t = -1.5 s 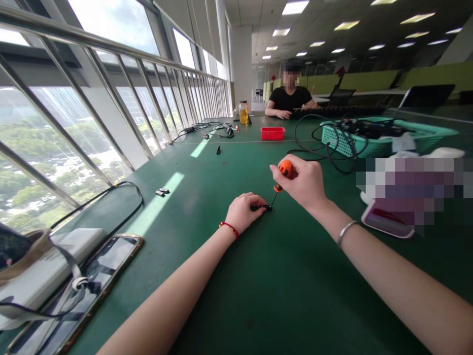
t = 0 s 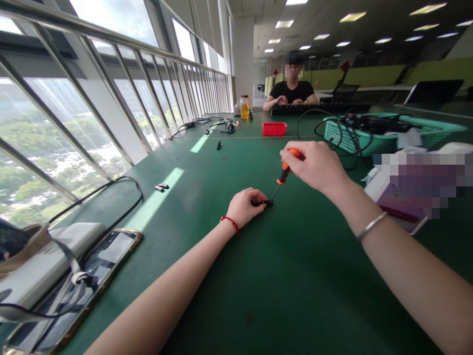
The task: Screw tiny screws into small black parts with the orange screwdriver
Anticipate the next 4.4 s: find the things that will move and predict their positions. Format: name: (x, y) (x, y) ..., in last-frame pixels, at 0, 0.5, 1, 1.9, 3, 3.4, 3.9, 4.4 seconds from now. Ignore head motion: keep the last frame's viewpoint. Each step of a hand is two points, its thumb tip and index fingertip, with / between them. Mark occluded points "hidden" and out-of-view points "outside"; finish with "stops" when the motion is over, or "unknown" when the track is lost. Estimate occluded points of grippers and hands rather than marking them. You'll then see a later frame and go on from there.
right hand: (282, 155)/(288, 166) (281, 158)/(288, 167) (284, 162)/(285, 162) (280, 157)/(287, 169) (281, 157)/(284, 165) (280, 158)/(286, 167) (278, 168)/(280, 165) (278, 168)/(281, 167)

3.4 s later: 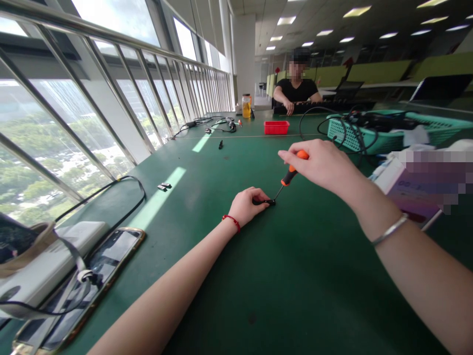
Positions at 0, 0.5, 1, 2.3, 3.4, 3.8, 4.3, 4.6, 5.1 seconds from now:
right hand: (283, 157)/(289, 166) (281, 167)/(283, 164) (281, 167)/(284, 166) (282, 157)/(290, 169) (281, 158)/(289, 169) (282, 160)/(287, 165) stops

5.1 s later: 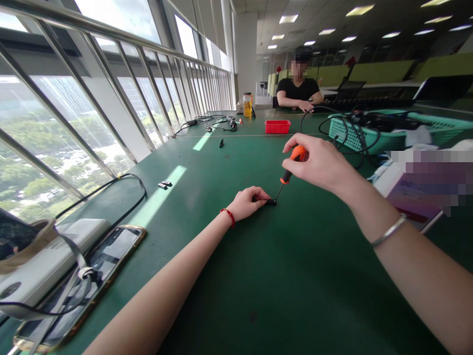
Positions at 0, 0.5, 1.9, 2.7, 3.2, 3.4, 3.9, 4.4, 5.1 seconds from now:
orange and black screwdriver: (288, 174) (289, 174) (289, 174) (290, 174) (285, 176) (283, 177) (280, 176) stops
right hand: (282, 162)/(286, 160) (283, 155)/(290, 165) (284, 160)/(287, 161) (282, 159)/(286, 160) (281, 162)/(285, 170) (280, 163)/(283, 171) (278, 169)/(279, 166) (271, 168)/(276, 162) (272, 167)/(275, 164)

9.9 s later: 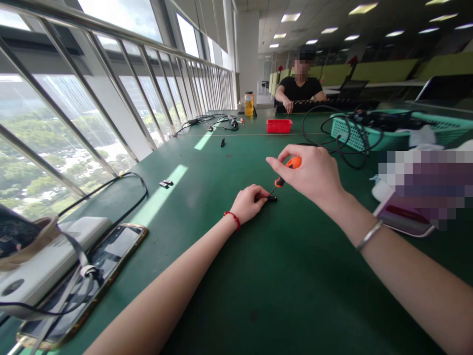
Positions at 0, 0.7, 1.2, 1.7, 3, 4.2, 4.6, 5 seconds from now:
orange and black screwdriver: (283, 177) (282, 179) (283, 177) (283, 177) (279, 173) (289, 185) (296, 210) (297, 214)
right hand: (272, 161)/(281, 163) (270, 165)/(278, 154) (274, 160)/(281, 161) (277, 161)/(281, 161) (273, 168)/(277, 149) (281, 188)/(291, 169) (291, 208)/(296, 199) (292, 215)/(298, 216)

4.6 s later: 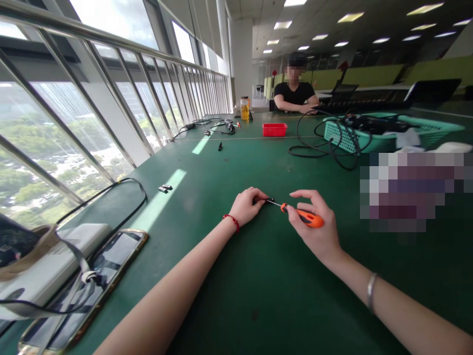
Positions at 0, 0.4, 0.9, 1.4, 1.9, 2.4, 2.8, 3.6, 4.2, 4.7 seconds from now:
orange and black screwdriver: (293, 211) (293, 215) (291, 215) (291, 206) (290, 214) (292, 215) (292, 213) (290, 215) (294, 217) (287, 203)
left hand: (263, 202)/(267, 201) (261, 205)/(266, 203) (260, 204)/(263, 204) (260, 204)/(263, 204) (260, 204)/(262, 203) (260, 204)/(263, 203) (260, 204)/(262, 203) (260, 204)/(263, 203) (259, 204)/(262, 203) (269, 211)/(273, 209)
right hand: (288, 209)/(292, 201) (289, 215)/(294, 216) (291, 215)/(293, 204) (289, 217)/(300, 196) (289, 214)/(298, 197) (288, 213)/(292, 203) (289, 212)/(294, 201) (286, 217)/(289, 206) (290, 214)/(286, 210) (279, 212)/(280, 208)

